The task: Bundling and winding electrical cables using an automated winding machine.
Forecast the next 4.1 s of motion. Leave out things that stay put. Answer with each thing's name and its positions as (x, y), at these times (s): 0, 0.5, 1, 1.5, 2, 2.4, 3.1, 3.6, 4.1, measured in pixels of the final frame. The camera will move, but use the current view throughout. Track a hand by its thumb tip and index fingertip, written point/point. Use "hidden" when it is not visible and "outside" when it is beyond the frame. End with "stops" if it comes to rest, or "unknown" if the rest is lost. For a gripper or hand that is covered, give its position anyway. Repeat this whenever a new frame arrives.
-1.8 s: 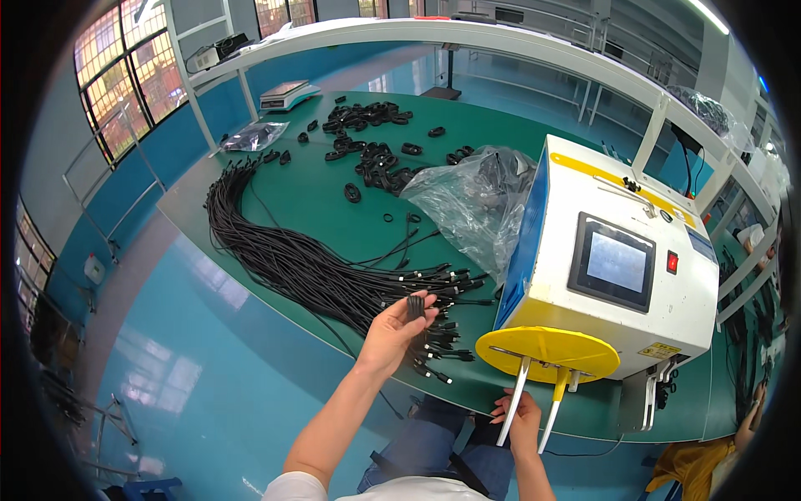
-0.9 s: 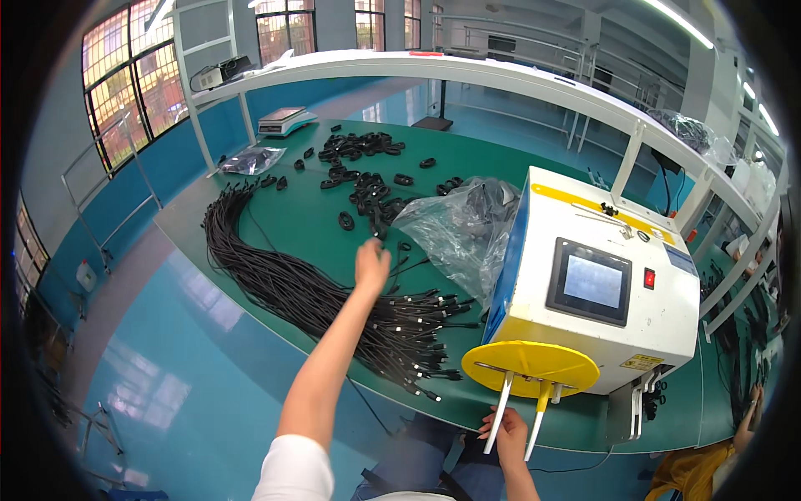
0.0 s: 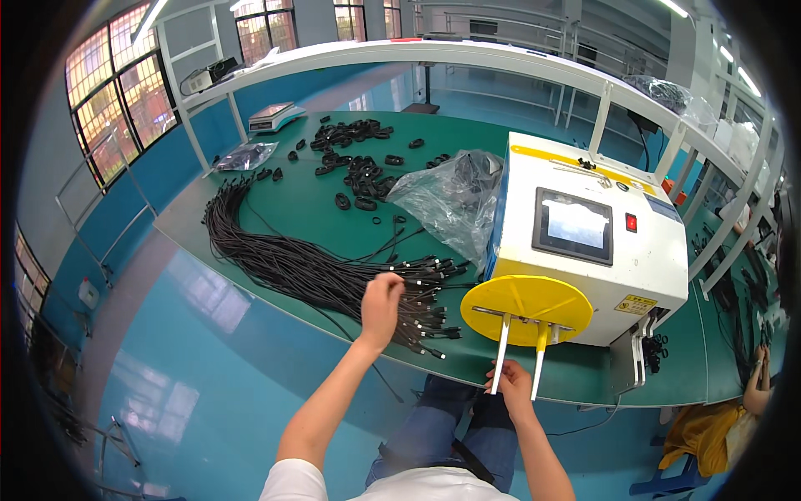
black cable with connectors: hidden hidden hidden hidden (360, 316) (413, 367) (493, 405) (489, 293) (476, 293)
left hand: (401, 286)/(399, 284) (422, 310)/(423, 304) (302, 260)/(301, 261) (307, 260)/(305, 255) (361, 313)/(368, 302) (371, 352)/(379, 344) (465, 433)/(500, 395) (492, 299)/(490, 294) (468, 294)/(463, 292)
right hand: (495, 372)/(493, 362) (480, 374)/(477, 366) (486, 370)/(482, 364) (485, 372)/(482, 366) (432, 366)/(436, 345) (453, 395)/(454, 388) (563, 419)/(562, 414) (540, 349)/(545, 343) (548, 333)/(546, 328)

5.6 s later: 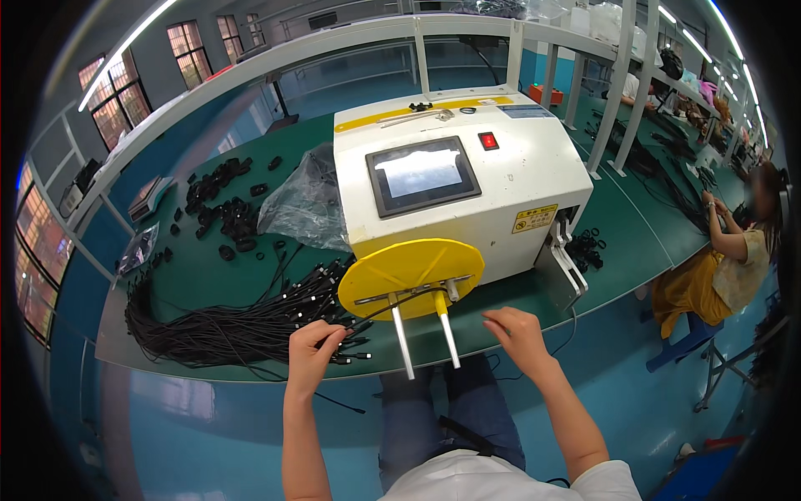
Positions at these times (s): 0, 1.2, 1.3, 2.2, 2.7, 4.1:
black cable with connectors: (347, 329) (318, 336) (320, 339) (424, 326) (429, 327) (434, 336)
left hand: (341, 333)/(345, 331) (313, 341)/(317, 337) (316, 345)/(319, 339) (408, 369)/(421, 349) (437, 364)/(453, 342) (369, 353)/(370, 337)
right hand: (488, 323)/(488, 315) (487, 348)/(485, 344) (486, 349)/(484, 346) (484, 359)/(482, 355) (456, 359)/(456, 340) (440, 383)/(425, 360)

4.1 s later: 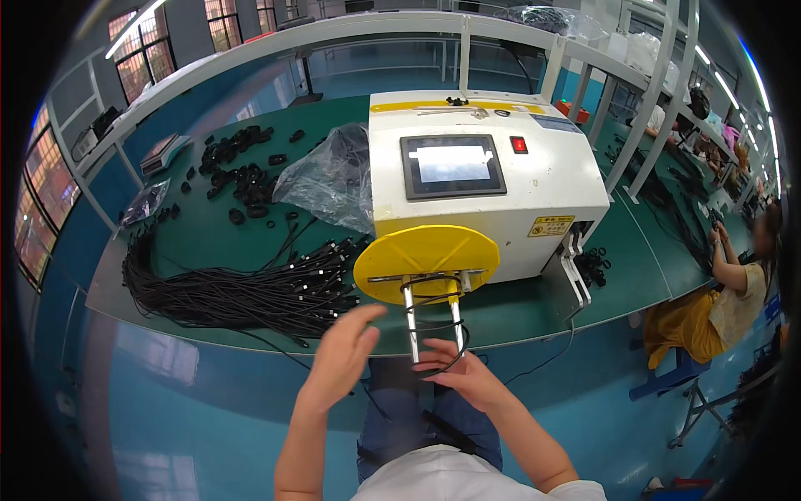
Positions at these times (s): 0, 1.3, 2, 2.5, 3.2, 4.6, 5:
black cable with connectors: (438, 326) (361, 358) (463, 379) (365, 344) (288, 319) (425, 324) (437, 324)
left hand: (372, 333)/(375, 318) (315, 388)/(311, 396) (410, 392)/(424, 376) (372, 346)/(380, 341) (279, 320)/(282, 326) (342, 350)/(349, 342) (407, 358)/(417, 342)
right hand: (438, 373)/(425, 348) (427, 372)/(415, 349) (457, 385)/(441, 392) (373, 382)/(366, 384) (480, 310)/(478, 300) unknown

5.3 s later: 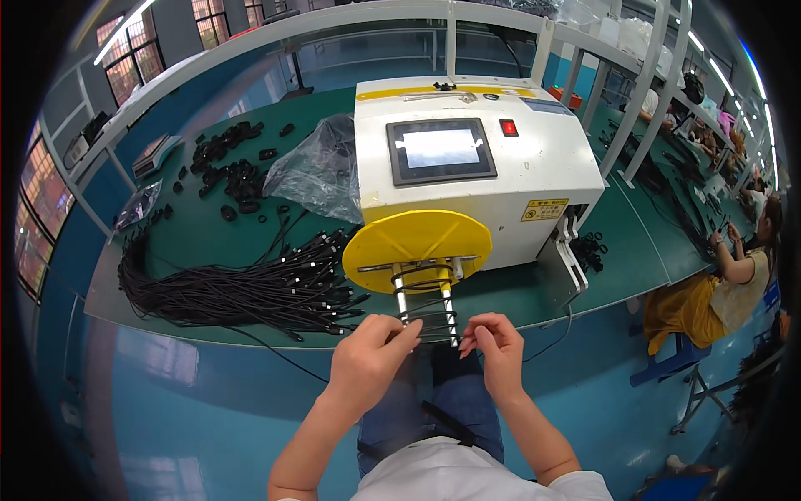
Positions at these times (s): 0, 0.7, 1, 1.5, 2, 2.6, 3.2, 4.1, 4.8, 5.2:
black cable with connectors: (425, 311) (431, 319) (428, 317) (429, 315) (426, 313) (440, 303) (425, 314) stops
left hand: (410, 343)/(421, 325) (397, 349)/(398, 342) (399, 349)/(398, 344) (403, 342)/(397, 344) (392, 347)/(387, 334) (424, 321)/(421, 282) (426, 363)/(369, 294) (404, 346)/(394, 314) (394, 323)/(404, 313) (419, 344)/(429, 328)
right hand: (474, 330)/(470, 319) (462, 333)/(461, 332) (456, 342)/(457, 328) (456, 339)/(443, 330) (444, 340)/(427, 330) (450, 334)/(440, 322) (452, 329)/(443, 323) (458, 333)/(445, 322) (456, 334)/(449, 325) (462, 329)/(458, 323)

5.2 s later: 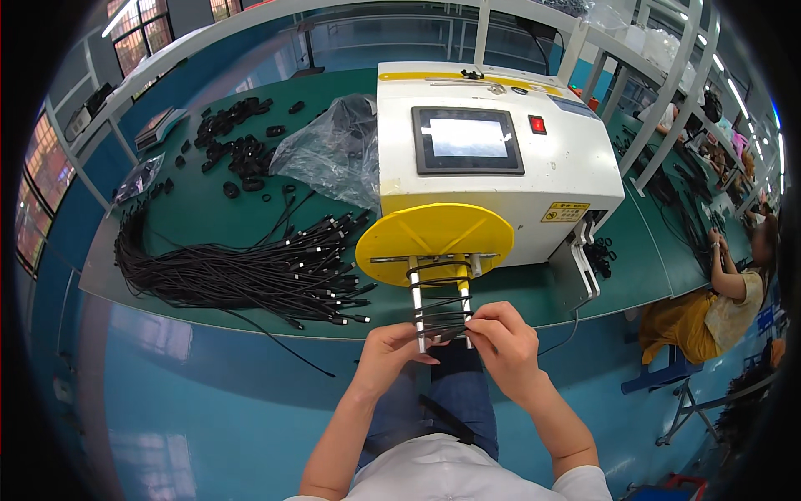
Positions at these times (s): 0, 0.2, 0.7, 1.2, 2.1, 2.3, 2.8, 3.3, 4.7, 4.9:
black cable with connectors: (441, 313) (441, 312) (440, 313) (439, 314) (461, 304) (461, 296) (457, 299) (456, 307) (461, 380) (456, 389)
left hand: (427, 343)/(438, 327) (425, 338)/(438, 324) (414, 335)/(430, 325) (415, 337)/(428, 327) (447, 322)/(450, 269) (445, 315)/(450, 265) (435, 300)/(439, 259) (438, 309)/(443, 269) (455, 404)/(455, 358) (469, 403)/(459, 364)
right hand: (474, 330)/(471, 325) (478, 330)/(473, 323) (484, 332)/(477, 324) (482, 335)/(477, 326) (465, 346)/(453, 322) (469, 343)/(461, 326) (462, 276)/(463, 264) (457, 289)/(453, 278) (475, 387)/(469, 371) (469, 390)/(463, 378)

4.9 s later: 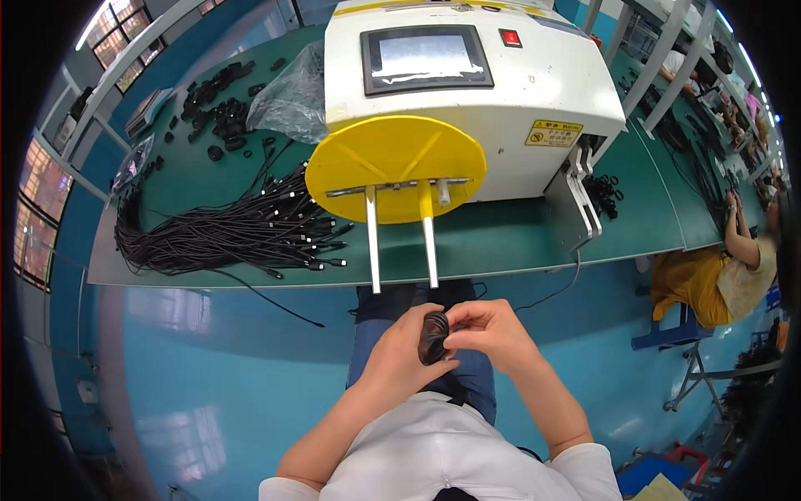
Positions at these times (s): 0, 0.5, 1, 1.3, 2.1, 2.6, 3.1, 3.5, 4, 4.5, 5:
black cable with connectors: (433, 338) (425, 356) (432, 345) (445, 330) (441, 321) (437, 324) (431, 330) (428, 327) (422, 322) (434, 331) (454, 330)
left hand: (450, 356)/(437, 310) (447, 384)/(453, 338) (451, 381)/(446, 322) (444, 360)/(408, 279) (438, 352)/(441, 298) (417, 299)/(440, 307) (441, 324)/(450, 302) (446, 335)/(447, 316) (440, 326)/(442, 320) (446, 342)/(454, 322) (468, 339)/(493, 296)
right hand: (446, 340)/(441, 326) (439, 372)/(425, 367) (428, 360)/(420, 351) (443, 337)/(439, 330) (435, 336)/(431, 329) (437, 318)/(431, 316) (424, 337)/(421, 339) (430, 351)/(427, 350) (624, 238)/(624, 231) (636, 201)/(639, 200) (544, 333)/(550, 330)

